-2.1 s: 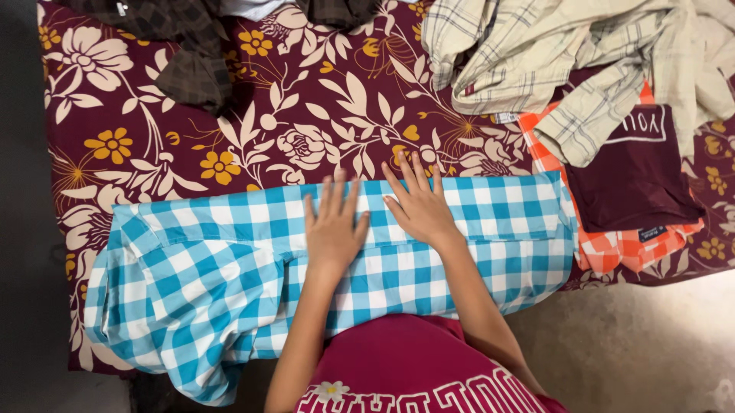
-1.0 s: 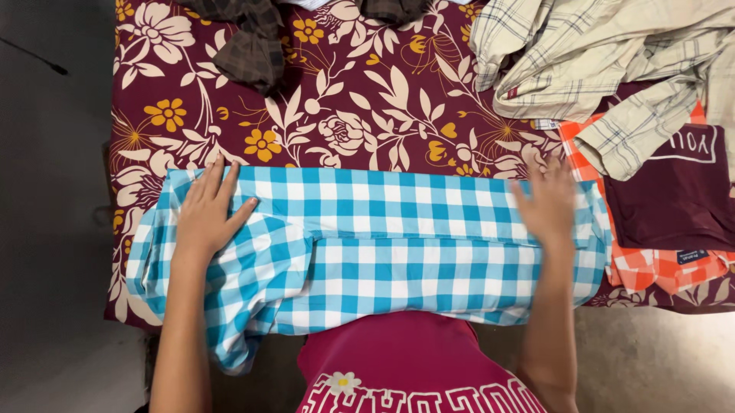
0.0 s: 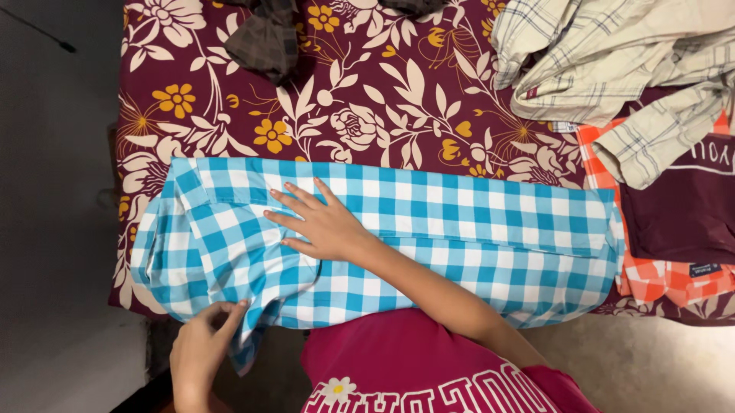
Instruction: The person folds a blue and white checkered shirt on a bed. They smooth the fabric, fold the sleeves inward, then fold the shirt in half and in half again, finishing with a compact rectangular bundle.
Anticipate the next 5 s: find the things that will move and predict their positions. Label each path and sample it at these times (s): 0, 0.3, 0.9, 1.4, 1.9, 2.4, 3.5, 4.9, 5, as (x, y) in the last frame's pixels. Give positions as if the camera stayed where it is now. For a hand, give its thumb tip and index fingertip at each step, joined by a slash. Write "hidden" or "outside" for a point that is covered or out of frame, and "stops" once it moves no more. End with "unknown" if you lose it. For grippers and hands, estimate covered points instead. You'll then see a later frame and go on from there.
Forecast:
left hand: (245, 305)/(234, 317) (226, 272)/(191, 271) (284, 254)/(258, 217) (294, 287)/(263, 274) (285, 320)/(289, 319) (335, 214)/(342, 222) (375, 197)/(394, 177) (314, 260)/(314, 254) (317, 264)/(319, 258)
right hand: (285, 244)/(269, 217) (284, 238)/(268, 212) (290, 236)/(271, 202) (293, 230)/(276, 216) (299, 233)/(272, 215) (378, 245)/(363, 222) (529, 219)/(546, 182) (605, 208)/(603, 201) (579, 216)/(600, 200)

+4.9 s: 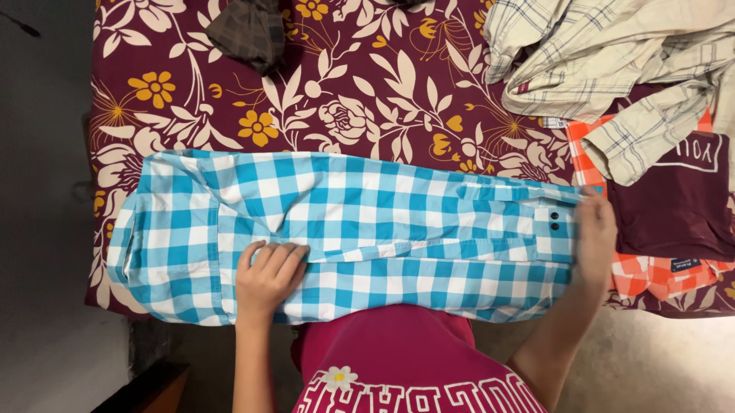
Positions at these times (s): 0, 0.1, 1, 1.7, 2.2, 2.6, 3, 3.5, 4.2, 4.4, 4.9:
blue and white checkered shirt: (350, 237) (351, 237) (365, 235) (371, 233) (357, 238) (357, 238) (361, 238) (364, 236) (362, 237) (358, 235) (367, 237)
left hand: (299, 252)/(300, 245) (303, 256)/(305, 250) (226, 184)/(184, 168) (188, 196)/(145, 180) (388, 255)/(378, 204) (382, 254)/(376, 204) (307, 174)/(294, 163) (239, 167)/(211, 165) (195, 154)/(173, 147) (188, 150)/(177, 152) (188, 149)/(171, 146)
right hand: (585, 196)/(583, 189) (561, 204)/(580, 188) (331, 268)/(317, 261) (582, 202)/(564, 196) (562, 191)/(579, 203) (553, 198)/(576, 202) (604, 209)/(607, 211) (579, 192)/(598, 185) (574, 197)/(597, 193) (572, 203)/(601, 198) (326, 252)/(314, 208)

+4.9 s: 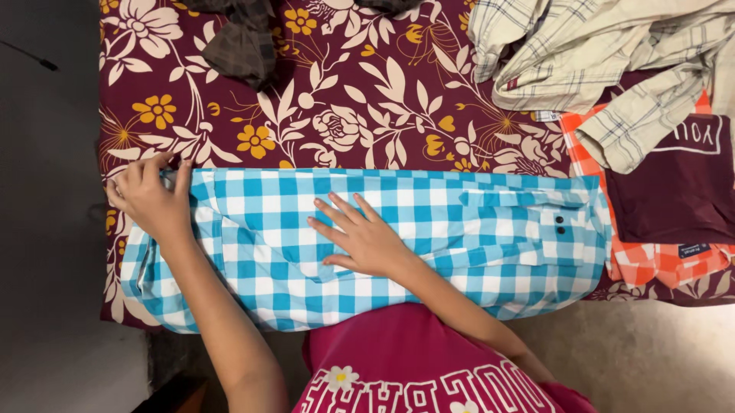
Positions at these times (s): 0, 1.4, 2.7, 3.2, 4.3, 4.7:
blue and white checkered shirt: (363, 243) (375, 241) (375, 241) (364, 244) (354, 220) (365, 222)
left hand: (187, 166)/(171, 164) (294, 205)/(271, 169) (219, 184)/(180, 166) (267, 188)/(245, 164) (258, 152)/(233, 144) (258, 125)/(233, 101)
right hand: (323, 260)/(309, 217) (372, 214)/(372, 180) (554, 198)/(581, 182) (534, 196)/(542, 174) (540, 158)/(542, 147) (482, 175)/(494, 148)

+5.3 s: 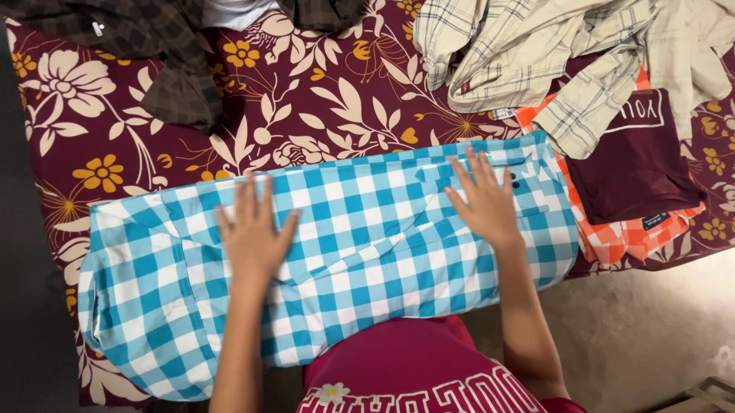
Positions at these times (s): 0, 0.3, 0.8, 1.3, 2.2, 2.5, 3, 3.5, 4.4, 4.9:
blue and white checkered shirt: (327, 250) (327, 250) (327, 250) (327, 250) (327, 237) (321, 238) (323, 235) (331, 249) (331, 235) (333, 237)
left hand: (297, 209)/(266, 173) (260, 201)/(225, 175) (147, 208)/(103, 197) (320, 238)/(300, 207) (170, 282)/(118, 291) (150, 328)/(132, 348) (170, 356)/(182, 367) (113, 395)/(121, 368) (207, 323)/(164, 309) (194, 259)/(161, 239)
right hand: (446, 189)/(452, 157) (447, 185)/(454, 154) (445, 186)/(453, 155) (443, 229)/(438, 214) (540, 243)/(556, 230) (531, 262)/(560, 255) (531, 272)/(557, 264) (549, 274)/(583, 234) (381, 278)/(369, 274) (289, 321)/(315, 315)

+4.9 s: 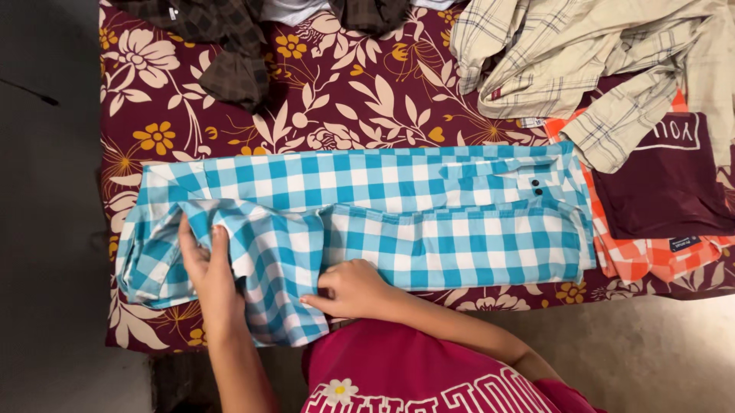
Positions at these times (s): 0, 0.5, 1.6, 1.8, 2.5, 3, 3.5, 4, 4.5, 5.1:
left hand: (221, 231)/(193, 211) (318, 306)/(295, 292) (229, 207)/(218, 186) (196, 233)/(154, 223) (141, 276)/(147, 277) (144, 289)/(146, 303) (405, 264)/(409, 240) (476, 268)/(488, 234) (473, 267)/(486, 233) (451, 266)/(460, 234)
right hand: (304, 303)/(329, 301) (341, 217)/(329, 219) (567, 211)/(572, 194) (566, 233)/(598, 217) (581, 212)/(590, 216) (567, 217)/(579, 219) (624, 249)/(628, 247) (588, 274)/(590, 273) (619, 267)/(615, 266) (473, 226)/(488, 190)

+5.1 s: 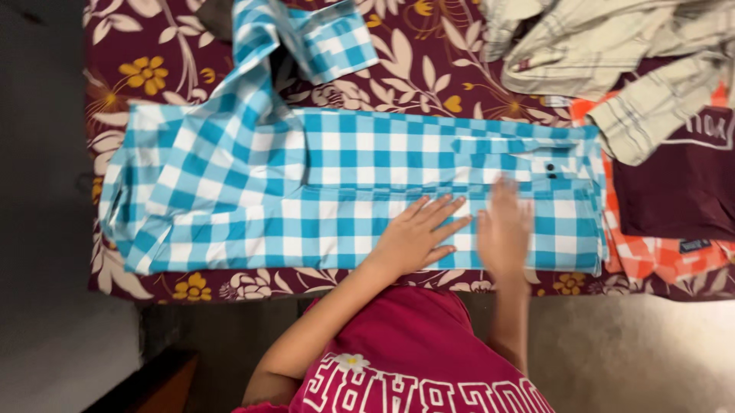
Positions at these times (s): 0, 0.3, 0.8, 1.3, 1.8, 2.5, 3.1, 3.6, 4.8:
left hand: (455, 250)/(468, 218) (356, 250)/(352, 211) (208, 237)/(188, 212) (159, 180)/(151, 189) (123, 215)/(114, 219) (330, 244)/(326, 240) (380, 241)/(380, 203) (307, 262)/(290, 216) (301, 64)/(296, 54)
right hand: (480, 211)/(501, 175) (522, 214)/(551, 189) (526, 215)/(559, 189) (519, 196)/(525, 196) (530, 191)/(537, 175) (455, 218)/(452, 197) (442, 232)/(441, 200) (505, 218)/(512, 187) (470, 208)/(470, 184)

